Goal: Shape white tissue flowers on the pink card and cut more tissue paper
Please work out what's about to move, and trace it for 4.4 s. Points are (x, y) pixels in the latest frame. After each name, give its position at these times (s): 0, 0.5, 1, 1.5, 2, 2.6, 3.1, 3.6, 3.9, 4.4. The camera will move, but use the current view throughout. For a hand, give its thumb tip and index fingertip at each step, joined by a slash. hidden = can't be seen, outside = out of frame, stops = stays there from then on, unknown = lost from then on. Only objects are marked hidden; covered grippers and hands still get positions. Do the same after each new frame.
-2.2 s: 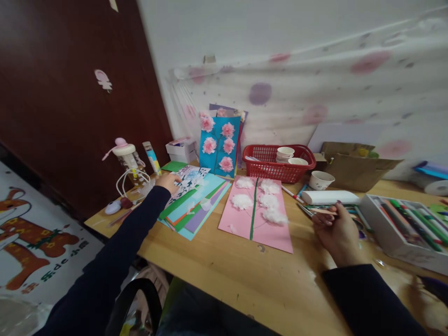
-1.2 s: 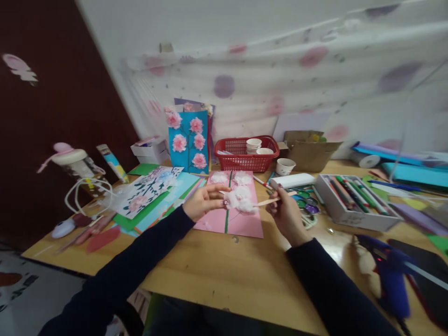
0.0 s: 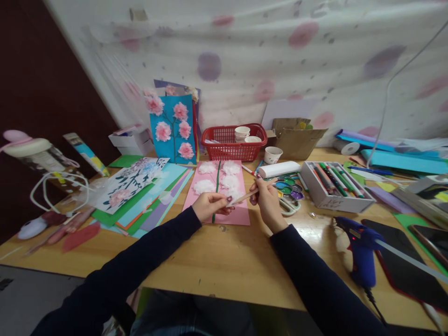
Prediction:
thin wooden stick: (246, 196) (247, 198) (248, 196) (254, 194) (255, 193) (254, 194) (253, 192) (257, 192) (264, 190) (258, 193)
small white tissue piece: (230, 203) (231, 205) (233, 204) (234, 199) (239, 197) hidden hidden hidden hidden hidden
left hand: (233, 201)/(232, 204) (235, 208)/(232, 205) (236, 207)/(235, 205) (233, 200)/(229, 194) (240, 199)/(244, 199) (240, 199)/(244, 199) (228, 187)/(233, 185) (179, 185)/(184, 183) (128, 166)/(130, 169) (155, 172)/(157, 170)
right hand: (257, 177)/(252, 191) (258, 176)/(253, 191) (256, 177)/(250, 193) (259, 178)/(255, 192) (263, 176)/(256, 189) (258, 179)/(252, 190) (253, 179)/(250, 189) (270, 176)/(260, 189) (271, 174)/(261, 189) (263, 177)/(257, 192)

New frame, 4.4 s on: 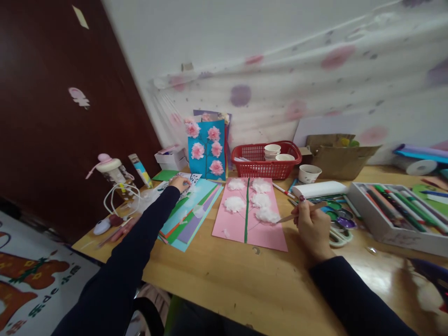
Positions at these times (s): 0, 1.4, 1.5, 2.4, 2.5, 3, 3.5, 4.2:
thin wooden stick: (295, 216) (284, 224) (285, 223) (285, 223) (284, 224) (293, 218) stops
small white tissue piece: hidden (266, 238) (266, 239) (263, 235) (262, 234) (258, 228) (265, 221) hidden
left hand: (189, 187)/(191, 185) (268, 239)/(271, 229) (268, 237)/(271, 228) (268, 240)/(265, 220) (266, 235)/(265, 219) (262, 230)/(257, 214) (266, 224)/(265, 207) (271, 221)/(276, 203)
right hand: (302, 199)/(294, 215) (288, 204)/(285, 222) (290, 203)/(285, 221) (288, 206)/(284, 221) (289, 205)/(284, 221) (305, 202)/(293, 216) (298, 200)/(288, 214) (300, 201)/(290, 214)

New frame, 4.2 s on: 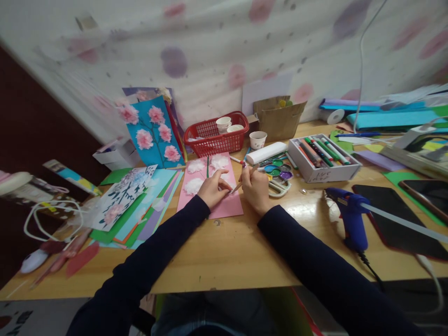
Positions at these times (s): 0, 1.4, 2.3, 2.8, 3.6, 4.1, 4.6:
thin wooden stick: (242, 183) (247, 178) (232, 190) (232, 191) (233, 189) (240, 182) (232, 186)
small white tissue piece: hidden hidden (210, 202) (217, 202) (219, 205) (211, 201) (214, 190)
left hand: (228, 192)/(230, 174) (138, 189)/(140, 186) (207, 205)/(208, 192) (214, 204)/(219, 194) (222, 206)/(222, 194) (214, 202)/(212, 189) (211, 194)/(215, 178)
right hand: (245, 167)/(241, 181) (255, 160)/(247, 177) (238, 169)/(236, 185) (234, 173)/(232, 188) (235, 170)/(235, 186) (246, 163)/(242, 179) (234, 173)/(232, 186)

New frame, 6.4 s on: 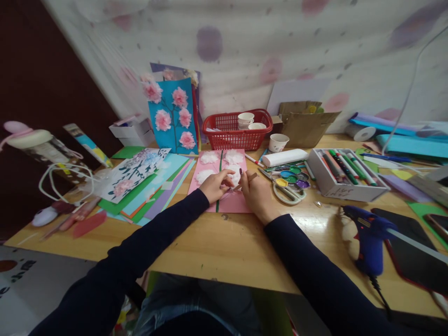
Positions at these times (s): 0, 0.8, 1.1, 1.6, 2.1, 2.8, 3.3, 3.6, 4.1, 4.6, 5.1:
thin wooden stick: (239, 185) (252, 180) (271, 173) (261, 187) (298, 166) (290, 168) (251, 187) (248, 192) (247, 196) stops
small white tissue piece: (167, 186) (167, 186) (167, 186) (167, 186) (167, 186) (166, 182) (234, 188) (237, 200) (236, 208) (233, 211) (234, 211)
left hand: (226, 189)/(235, 176) (236, 188)/(235, 189) (228, 188)/(221, 191) (183, 173)/(181, 177) (175, 210)/(166, 229) (166, 181)/(161, 182) (233, 195)/(230, 179) (234, 204)/(233, 186) (236, 209)/(237, 190) (237, 211)/(238, 193) (238, 207)/(238, 193)
right hand: (242, 173)/(241, 182) (263, 164)/(254, 179) (282, 157)/(271, 170) (263, 161)/(262, 181) (313, 157)/(299, 166) (293, 161)/(284, 165) (263, 167)/(255, 183) (256, 169)/(251, 189) (253, 169)/(250, 191) (255, 169)/(252, 190) (256, 169)/(253, 189)

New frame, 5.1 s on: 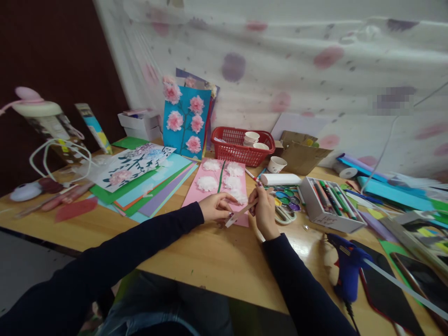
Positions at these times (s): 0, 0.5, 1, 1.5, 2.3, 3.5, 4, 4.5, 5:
thin wooden stick: (246, 209) (254, 206) (251, 206) (259, 199) (250, 196) (245, 198) (262, 194) (257, 194) (257, 195)
small white tissue piece: (230, 221) (232, 218) (233, 216) (227, 202) (229, 194) hidden hidden hidden hidden
left hand: (236, 218)/(237, 205) (235, 224)/(236, 205) (237, 217)/(234, 202) (229, 206)/(225, 192) (229, 199)/(234, 185) (229, 199)/(235, 186) (174, 156)/(178, 153) (160, 158)/(157, 157) (177, 158)/(173, 156)
right hand: (259, 185)/(253, 203) (270, 185)/(262, 200) (263, 186)/(256, 201) (275, 185)/(260, 199) (255, 185)/(247, 196) (253, 185)/(246, 196) (274, 183)/(262, 193) (269, 185)/(258, 195) (268, 185)/(257, 195)

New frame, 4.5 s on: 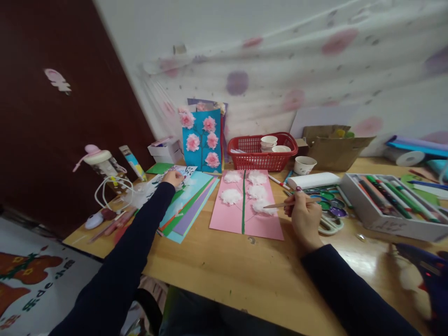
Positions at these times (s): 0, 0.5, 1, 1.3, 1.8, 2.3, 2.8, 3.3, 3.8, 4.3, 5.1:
small white tissue piece: hidden (198, 175) (260, 210) (257, 215) (255, 217) (257, 216) (254, 213) (258, 215) hidden hidden hidden
left hand: (185, 179)/(182, 179) (199, 177)/(195, 176) (260, 216)/(255, 204) (260, 217)/(257, 206) (260, 220)/(255, 205) (260, 219)/(255, 206) (257, 217)/(251, 203) (256, 215)/(257, 200) (260, 211)/(264, 194) stops
right hand: (297, 192)/(287, 204) (297, 192)/(286, 204) (292, 193)/(286, 208) (294, 193)/(287, 207) (301, 190)/(292, 204) (291, 193)/(284, 207) (298, 191)/(289, 206) (292, 192)/(281, 207) (296, 193)/(285, 207) (286, 196)/(278, 208) (288, 194)/(278, 207)

